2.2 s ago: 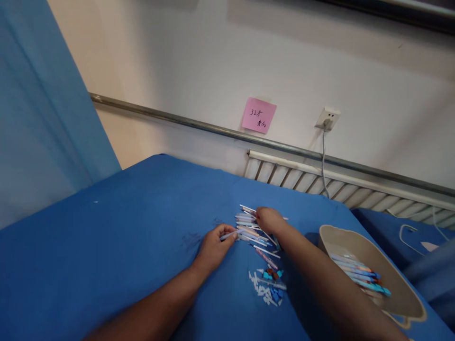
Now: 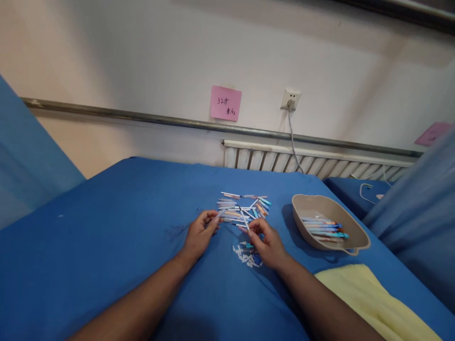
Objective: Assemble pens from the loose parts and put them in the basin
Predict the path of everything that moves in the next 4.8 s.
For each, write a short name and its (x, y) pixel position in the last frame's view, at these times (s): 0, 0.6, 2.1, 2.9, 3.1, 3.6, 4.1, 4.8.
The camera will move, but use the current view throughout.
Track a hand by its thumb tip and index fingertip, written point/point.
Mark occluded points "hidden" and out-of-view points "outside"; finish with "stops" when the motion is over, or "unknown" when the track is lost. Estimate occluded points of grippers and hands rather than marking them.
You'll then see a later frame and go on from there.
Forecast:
translucent pen barrel: (217, 217) (221, 221) (241, 231) (231, 218) (232, 218) (231, 218) stops
left hand: (221, 218)/(220, 215) (224, 222)/(226, 218) (238, 236)/(240, 236) (231, 226)/(231, 223) stops
right hand: (250, 232)/(249, 231) (260, 223)/(258, 224) (273, 214)/(253, 210) (259, 250)/(255, 250) (255, 246)/(254, 247) (264, 227)/(263, 228) (266, 221)/(261, 215) (263, 222)/(260, 219)

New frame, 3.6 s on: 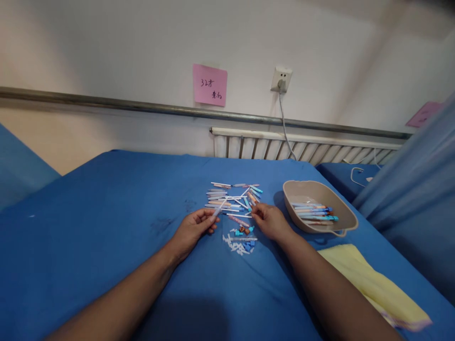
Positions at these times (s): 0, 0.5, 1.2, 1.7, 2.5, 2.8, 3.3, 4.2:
translucent pen barrel: (218, 209) (218, 208) (217, 206) (220, 212) (217, 225) (217, 225) (218, 227) (225, 225)
turquoise pen top section: hidden hidden hidden (252, 198) (237, 220) (235, 221) (238, 224) (239, 222)
left hand: (218, 218)/(218, 215) (217, 217)/(218, 214) (216, 216)/(216, 213) (219, 220)/(220, 216) (221, 226)/(225, 224) (222, 227)/(225, 225) (222, 226)/(225, 220) (221, 221)/(221, 225)
right hand: (254, 216)/(252, 217) (255, 210)/(251, 204) (253, 212)/(250, 209) (255, 202)/(250, 202) (244, 216)/(240, 218) (240, 221)/(236, 222) (236, 228)/(232, 226) (238, 225)/(234, 224)

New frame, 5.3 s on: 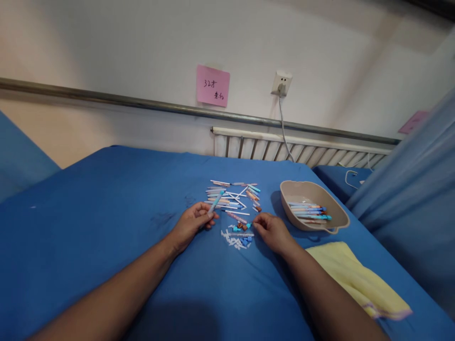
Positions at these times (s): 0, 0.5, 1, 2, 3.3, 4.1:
translucent pen barrel: (213, 206) (216, 203) (217, 206) (228, 218) (225, 222) (228, 223)
turquoise pen top section: (221, 194) (224, 192) (224, 195) (243, 214) (242, 217) (243, 220)
small brown pen topper: (252, 224) (258, 215) (256, 207) (251, 213) (251, 216) (249, 220)
left hand: (215, 214)/(212, 212) (215, 213)/(214, 211) (217, 214)/(214, 212) (223, 224)/(225, 224) stops
right hand: (256, 224)/(254, 226) (261, 217)/(260, 220) (260, 211)/(257, 208) (254, 213)/(252, 210) (256, 218)/(251, 217) (248, 214)/(249, 221)

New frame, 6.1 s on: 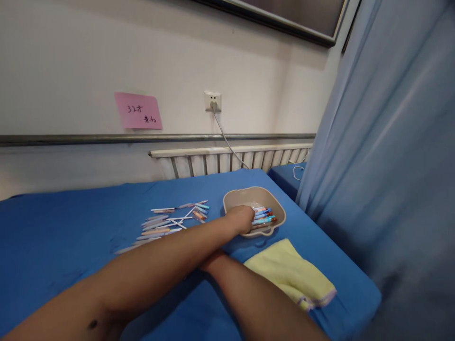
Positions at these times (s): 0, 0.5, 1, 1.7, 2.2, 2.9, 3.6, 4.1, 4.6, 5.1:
translucent pen barrel: (259, 215) (259, 216) (243, 232) hidden hidden hidden hidden hidden hidden hidden
turquoise pen top section: (267, 213) (267, 214) (259, 228) hidden hidden hidden hidden hidden hidden hidden
translucent pen barrel: (128, 249) (128, 249) (128, 249) (129, 261) (127, 263) (124, 267) (125, 265) (127, 263) (128, 262) (124, 266)
left hand: (251, 227)/(251, 224) (255, 225)/(252, 222) (191, 251)/(199, 246) (114, 266)/(120, 262) (118, 270)/(126, 265) (120, 275)/(129, 269) (120, 274)/(128, 269) stops

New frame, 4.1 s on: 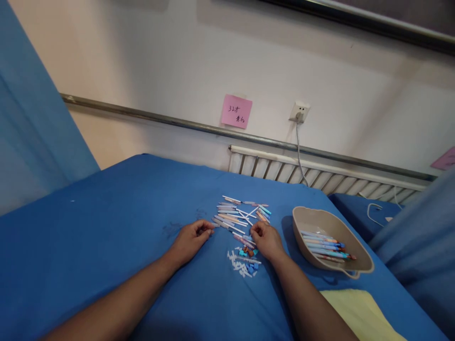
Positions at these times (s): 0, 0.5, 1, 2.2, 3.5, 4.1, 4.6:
translucent pen barrel: (215, 225) (215, 225) (213, 226) (213, 230) (212, 234) stops
right hand: (254, 231)/(252, 234) (257, 225)/(255, 227) (256, 214)/(251, 214) (236, 245)/(235, 245) (248, 211)/(247, 213) (249, 211)/(248, 213) (244, 212)/(241, 207)

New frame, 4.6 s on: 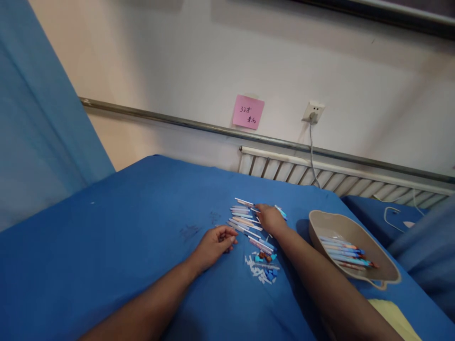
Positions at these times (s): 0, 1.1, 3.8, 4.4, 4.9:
translucent pen barrel: (230, 237) (230, 237) hidden (239, 233) (248, 245)
thin white pen refill: hidden hidden (271, 226) (264, 236) (265, 244)
right hand: (258, 213)/(255, 208) (259, 215)/(251, 206) (278, 238)/(271, 227) (272, 246)/(265, 234) (273, 250)/(265, 240)

